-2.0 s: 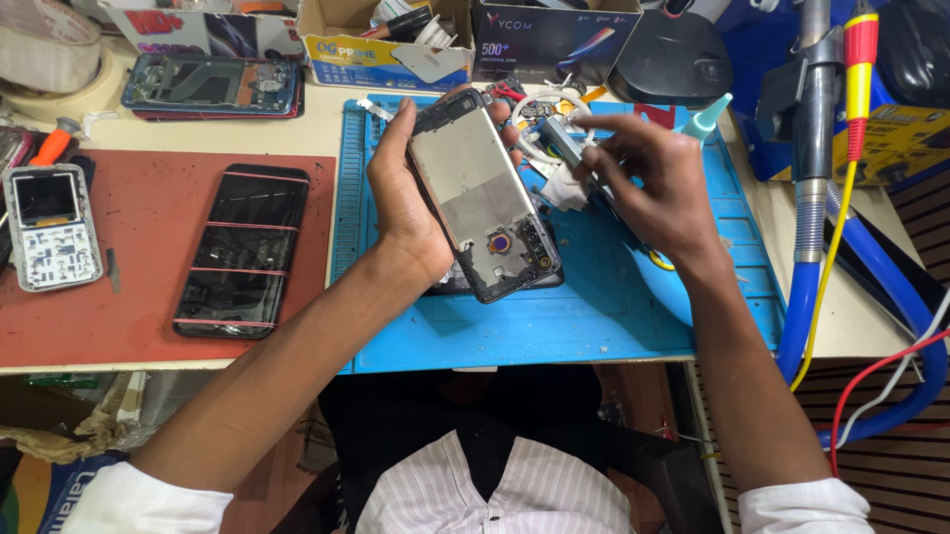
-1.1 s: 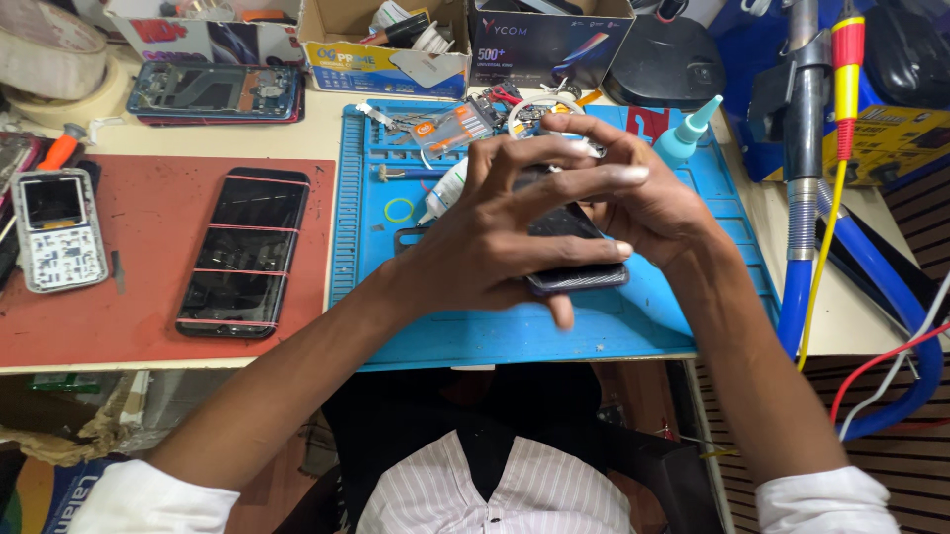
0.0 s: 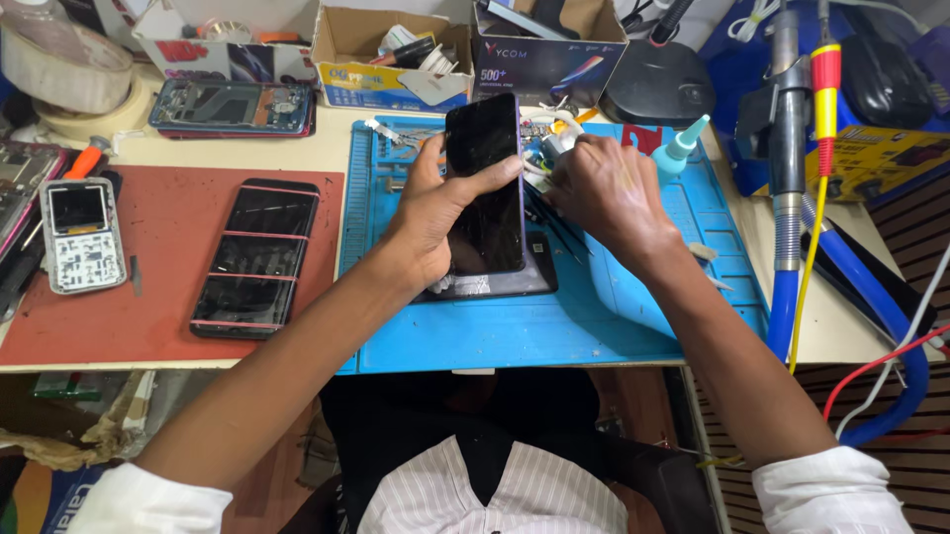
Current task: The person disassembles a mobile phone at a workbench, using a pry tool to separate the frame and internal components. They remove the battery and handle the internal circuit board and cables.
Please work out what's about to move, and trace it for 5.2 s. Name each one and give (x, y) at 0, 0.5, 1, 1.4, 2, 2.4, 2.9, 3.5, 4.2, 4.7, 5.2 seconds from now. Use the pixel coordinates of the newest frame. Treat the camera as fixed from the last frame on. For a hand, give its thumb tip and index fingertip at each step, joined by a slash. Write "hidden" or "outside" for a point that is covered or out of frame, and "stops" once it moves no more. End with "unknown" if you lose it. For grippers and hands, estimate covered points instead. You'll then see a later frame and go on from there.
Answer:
black smartphone with cracked screen: (484, 184) (496, 162) (493, 167) (503, 177) (492, 169) (492, 167) (480, 161) (455, 154) (452, 155) stops
flat metal pry tool with green lettering: hidden (549, 159) (565, 152) (604, 149) (617, 162) (637, 142) (615, 160) (633, 144) (635, 157) (629, 165) (615, 196)
orange flex cable: hidden hidden hidden (592, 126) (580, 141) (571, 152) stops
left hand: (511, 170)/(481, 135) (521, 149)/(493, 109) (513, 162)/(489, 119) (524, 181)/(487, 118) (514, 173)/(474, 118) (509, 169)/(470, 117) (489, 147)/(481, 132) (480, 146)/(478, 130) (484, 154)/(470, 133) (482, 155)/(467, 137) (485, 153)/(471, 143)
right hand: (552, 194)/(573, 179) (556, 171)/(567, 160) (576, 154)/(576, 162) (559, 149)/(542, 152) (581, 164)/(577, 141) (596, 138)/(637, 77) (599, 138)/(576, 143) (576, 163)/(575, 161) (568, 174)/(575, 155) (559, 183)/(567, 164) (549, 183)/(571, 172)

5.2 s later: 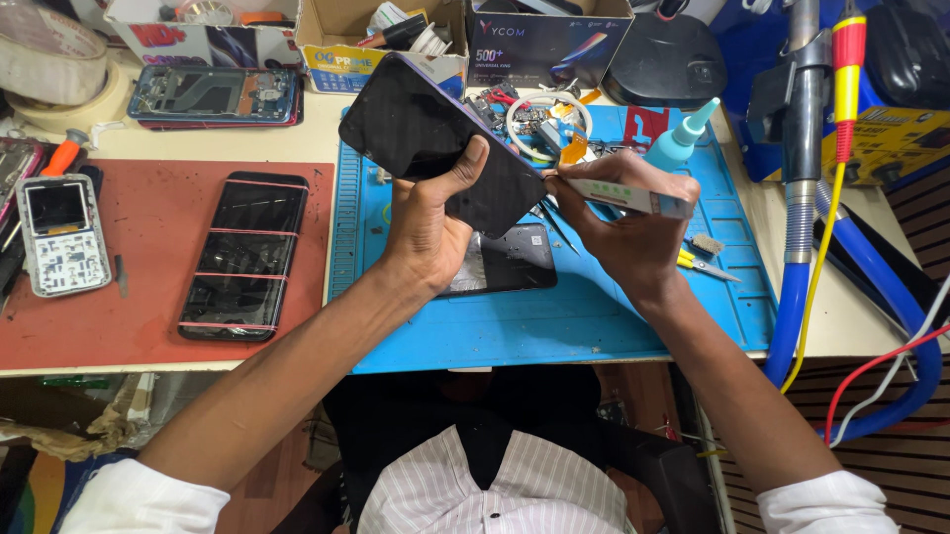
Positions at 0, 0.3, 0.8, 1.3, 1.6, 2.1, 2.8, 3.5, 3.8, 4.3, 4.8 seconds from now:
black smartphone with cracked screen: (442, 145) (453, 156) (461, 162) (478, 172) (486, 192) (492, 197) (490, 198) (501, 202) (503, 208) (510, 214) (518, 231)
flat metal pry tool with green lettering: (620, 194) (609, 221) (606, 219) (617, 197) (621, 220) (636, 174) (631, 177) (639, 180) (654, 218) (650, 185) (651, 201)
left hand: (481, 151)/(466, 139) (494, 164)/(481, 145) (504, 169)/(504, 163) (487, 146)/(488, 130) (492, 156)/(490, 145) (474, 142)/(491, 136) (478, 144)/(479, 145) (480, 153)/(500, 146) (486, 151)/(496, 146) (505, 160)/(518, 160) (547, 199)/(547, 165)
right hand: (550, 181)/(573, 170) (542, 186)/(562, 179) (540, 183)/(555, 170) (540, 179)/(557, 166) (541, 185)/(562, 175) (567, 173)/(580, 156) (552, 195)/(565, 172) (554, 189)/(568, 167) (570, 195)/(593, 178) (561, 181)/(589, 159) (562, 175)/(593, 161)

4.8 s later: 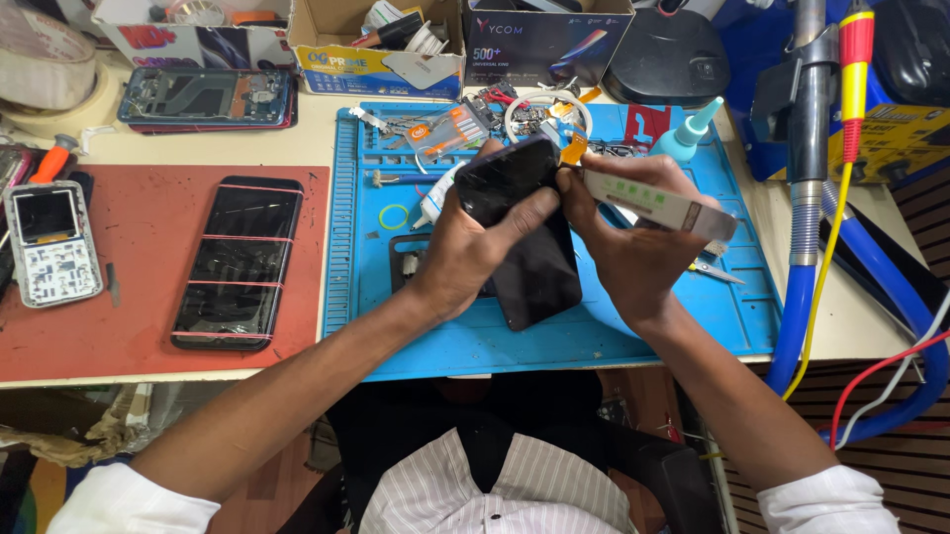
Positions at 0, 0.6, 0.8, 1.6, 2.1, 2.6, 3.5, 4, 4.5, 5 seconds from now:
black smartphone with cracked screen: (520, 233) (528, 246) (517, 249) (519, 259) (517, 262) (516, 259) (508, 253) (508, 254) (503, 260) (498, 264)
flat metal pry tool with green lettering: (653, 203) (658, 150) (667, 160) (655, 108) (658, 125) (655, 129) (667, 124) (669, 137) (621, 208) (602, 219)
left hand: (548, 201)/(548, 168) (570, 217)/(562, 172) (544, 192)/(543, 174) (564, 216)/(543, 199) (565, 220)/(546, 195) (554, 216)/(549, 198) (552, 215)/(547, 183) (555, 222)/(544, 189) (554, 220)/(539, 193) (551, 228)/(531, 201)
right hand: (563, 177)/(595, 163) (589, 161)/(599, 144) (579, 169)/(598, 153) (587, 155)/(589, 128) (581, 165)/(585, 144) (590, 160)/(588, 141) (602, 155)/(617, 126) (579, 166)/(601, 150) (547, 165)/(564, 174) (549, 181)/(549, 183)

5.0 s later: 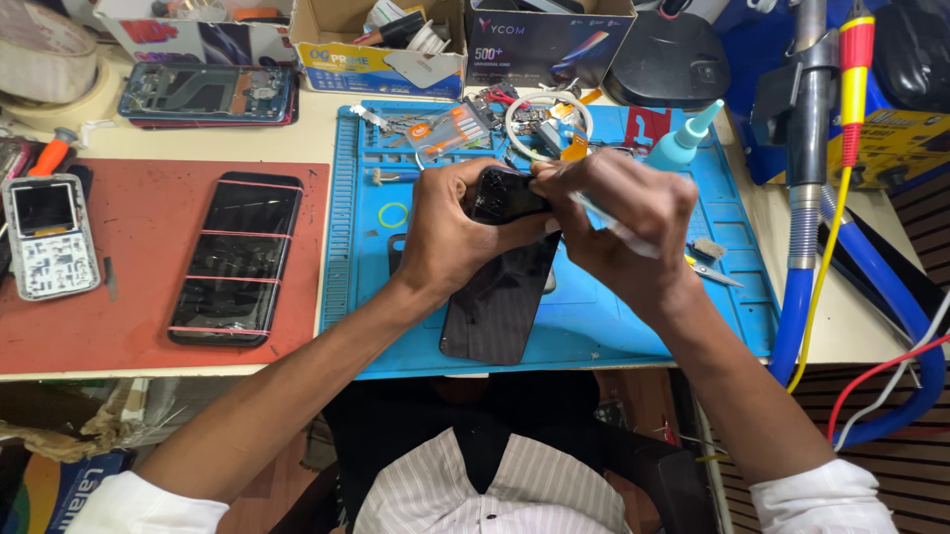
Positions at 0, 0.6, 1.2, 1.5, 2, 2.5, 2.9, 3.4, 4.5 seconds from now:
black smartphone with cracked screen: (500, 264) (519, 264) (552, 182) (561, 174) (479, 123) (443, 141) (450, 145) (447, 141) (459, 154)
flat metal pry tool with green lettering: (606, 220) (635, 137) (737, 116) (751, 115) (675, 176) (630, 177) (663, 174) (659, 195) (675, 196)
left hand: (554, 228)/(534, 200) (575, 226)/(530, 181) (533, 227)/(520, 163) (527, 234)/(535, 151) (430, 105)/(445, 114) (455, 124)/(461, 113) (462, 128)/(470, 119) (480, 145)/(466, 114) (481, 144)/(463, 123)
right hand: (552, 181)/(552, 182) (555, 168)/(574, 148) (632, 106)/(666, 108) (649, 100)/(683, 102) (598, 150)/(624, 144) (555, 182)/(576, 167) (583, 164)/(598, 146) (577, 171)/(595, 153) (604, 169)/(615, 151)

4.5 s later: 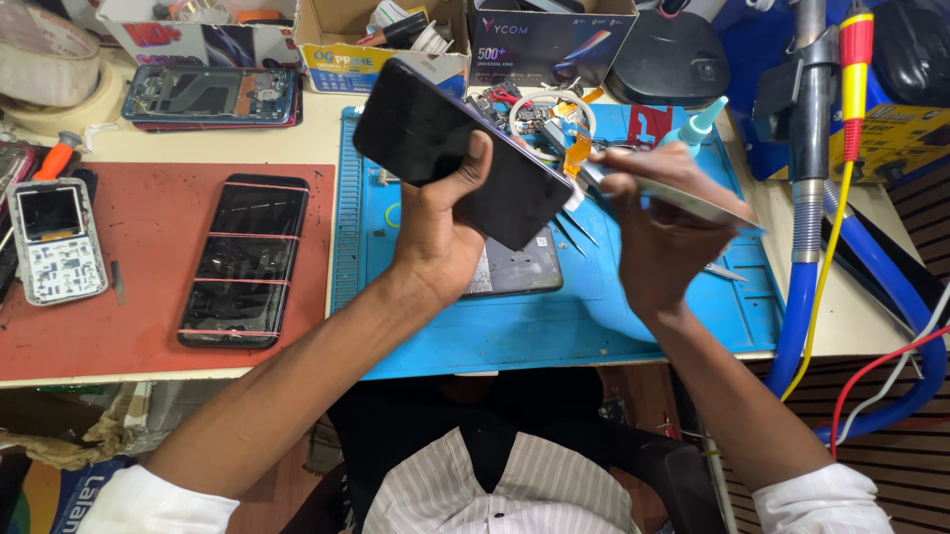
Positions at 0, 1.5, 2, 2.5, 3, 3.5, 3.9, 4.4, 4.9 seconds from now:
black smartphone with cracked screen: (462, 154) (436, 152) (449, 145) (466, 143) (465, 150) (465, 155) (464, 154) (475, 153) (488, 145)
flat metal pry tool with green lettering: (677, 196) (612, 231) (623, 215) (587, 219) (652, 168) (629, 191) (609, 184) (588, 176) (617, 179)
left hand: (484, 144)/(466, 123) (459, 122)/(457, 104) (513, 165)/(490, 138) (531, 185)/(510, 142) (521, 183)/(503, 142) (526, 187)/(500, 147) (526, 181)/(503, 147) (533, 176)/(490, 125) (528, 170)/(503, 128)
right hand: (606, 169)/(618, 151) (545, 191)/(555, 185) (551, 201)/(560, 180) (553, 194)/(558, 177) (582, 177)/(591, 157) (553, 190)/(572, 171) (540, 203)/(552, 185) (566, 192)/(547, 174) (547, 215)/(552, 196)

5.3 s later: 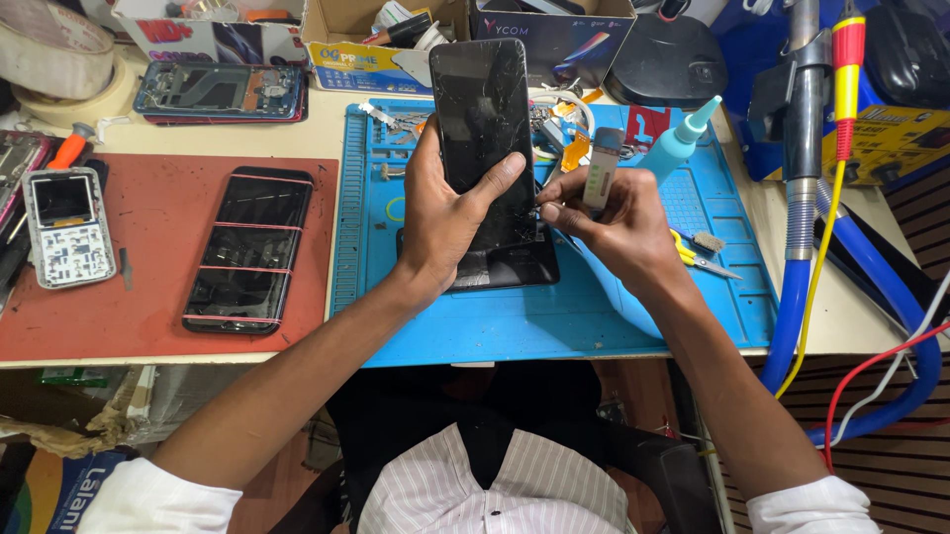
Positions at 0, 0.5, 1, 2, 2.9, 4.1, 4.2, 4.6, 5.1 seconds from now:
black smartphone with cracked screen: (484, 145) (479, 146) (449, 142) (444, 138) (451, 136) (485, 165) (489, 168) (508, 187) (523, 201)
flat metal pry tool with green lettering: (600, 172) (595, 179) (565, 204) (611, 175) (613, 187) (631, 177) (630, 177) (614, 165) (629, 142)
left hand: (523, 159)/(493, 112) (516, 164)/(485, 119) (474, 129)/(454, 114) (471, 125)/(437, 110) (437, 114)/(455, 104) (483, 139)/(482, 117) (487, 144)/(483, 122) (513, 161)/(505, 141) (530, 175)/(531, 156)
right hand: (541, 215)/(543, 202) (536, 215)/(535, 205) (528, 238)/(533, 230) (555, 191)/(555, 171) (540, 188)/(546, 165) (557, 178)/(571, 156) (551, 176)/(567, 155) (547, 149)/(567, 129) (556, 121)/(579, 113)

